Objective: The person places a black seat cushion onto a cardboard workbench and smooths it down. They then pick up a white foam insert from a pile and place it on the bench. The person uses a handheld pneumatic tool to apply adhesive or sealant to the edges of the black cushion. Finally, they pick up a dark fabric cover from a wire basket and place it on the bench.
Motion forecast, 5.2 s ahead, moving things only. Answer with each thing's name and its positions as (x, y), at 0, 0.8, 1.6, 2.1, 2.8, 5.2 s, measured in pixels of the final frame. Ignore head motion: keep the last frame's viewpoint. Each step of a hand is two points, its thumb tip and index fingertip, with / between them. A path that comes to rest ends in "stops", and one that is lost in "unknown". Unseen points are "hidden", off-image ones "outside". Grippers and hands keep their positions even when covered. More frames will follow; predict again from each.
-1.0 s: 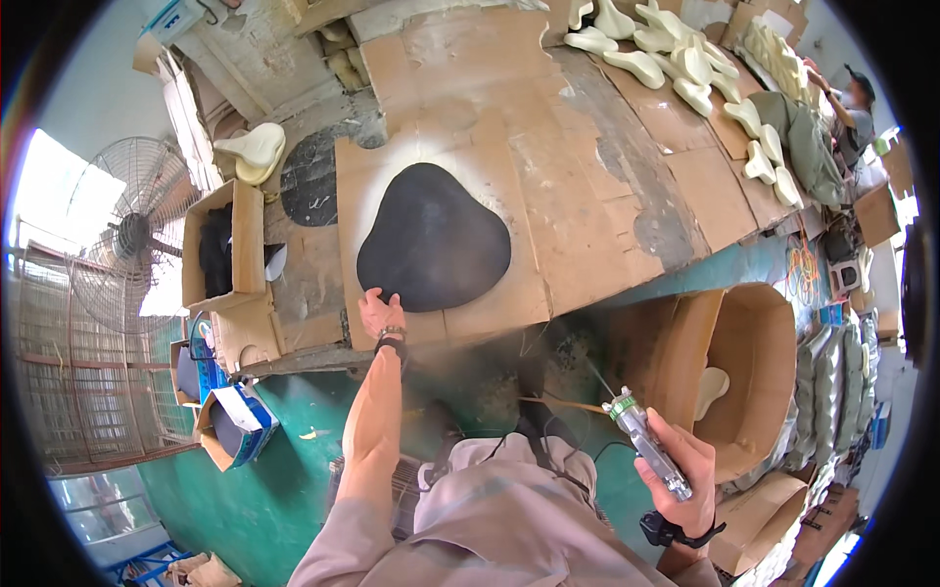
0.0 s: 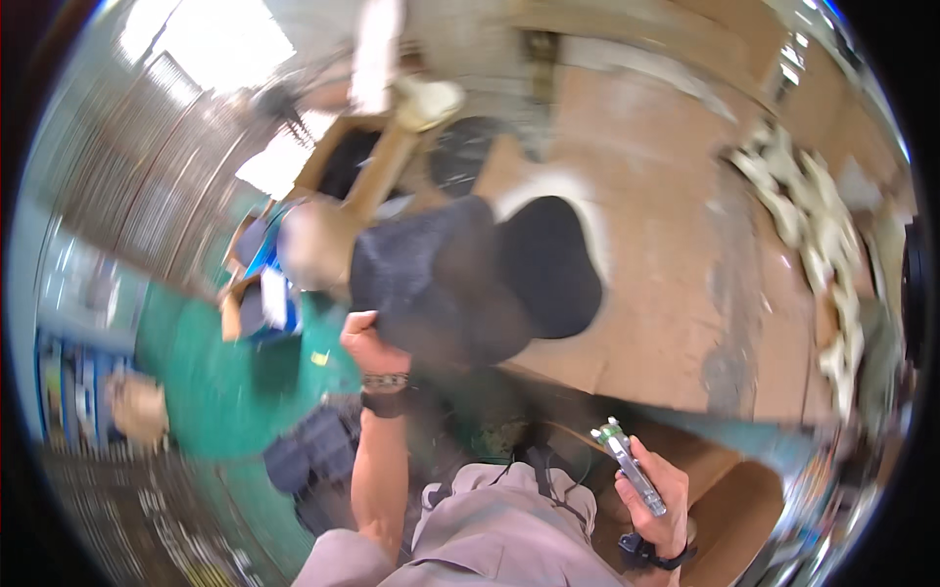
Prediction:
metal pneumatic spray gun: (629, 464) (414, 520) (386, 513) (577, 512) (590, 515) (646, 480)
black fabric saddle cover: (438, 283) (348, 537) (290, 532) stops
left hand: (367, 315)/(383, 294) (325, 562)/(324, 555) (415, 486)/(419, 483) (393, 475)/(395, 474) (407, 452)/(406, 449) (412, 443)/(414, 447)
right hand: (624, 481)/(635, 442) (421, 532)/(399, 499) (391, 531)/(379, 495) (564, 525)/(590, 489) (583, 537)/(602, 489) (629, 497)/(661, 459)

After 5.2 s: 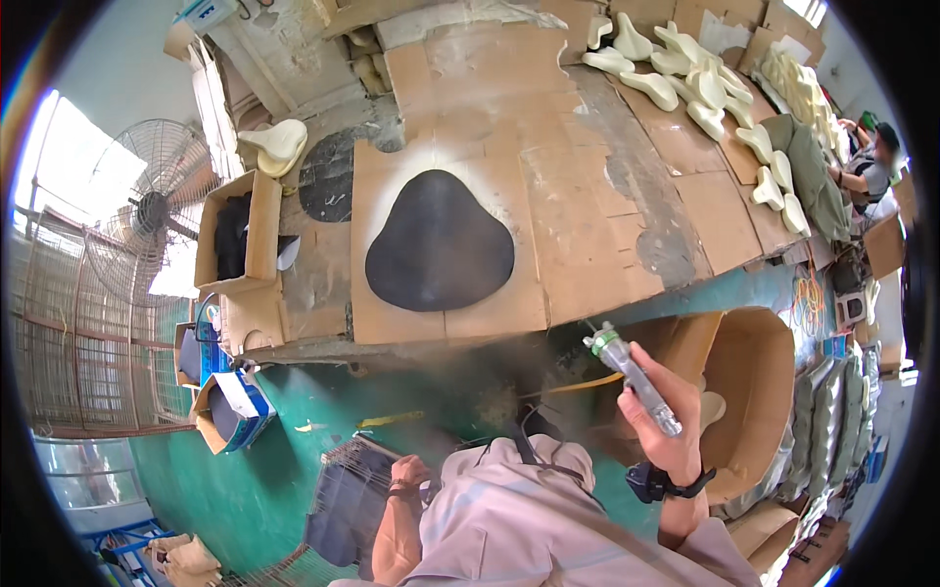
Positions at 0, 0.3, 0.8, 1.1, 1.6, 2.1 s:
metal pneumatic spray gun: (632, 377) (636, 408) (646, 420) (664, 413) (579, 400) (457, 452)
black fabric saddle cover: (439, 247) (439, 247) (439, 247) (455, 242) (313, 316) (312, 560)
left hand: (419, 459)/(422, 461) (399, 418)/(401, 417) (394, 301)/(380, 292) (392, 294)/(381, 284) (307, 331)/(316, 311) (367, 556)/(365, 548)
right hand: (626, 401)/(634, 350) (633, 427)/(639, 384) (644, 443)/(646, 395) (651, 433)/(663, 387) (580, 418)/(573, 377) (475, 466)/(441, 443)

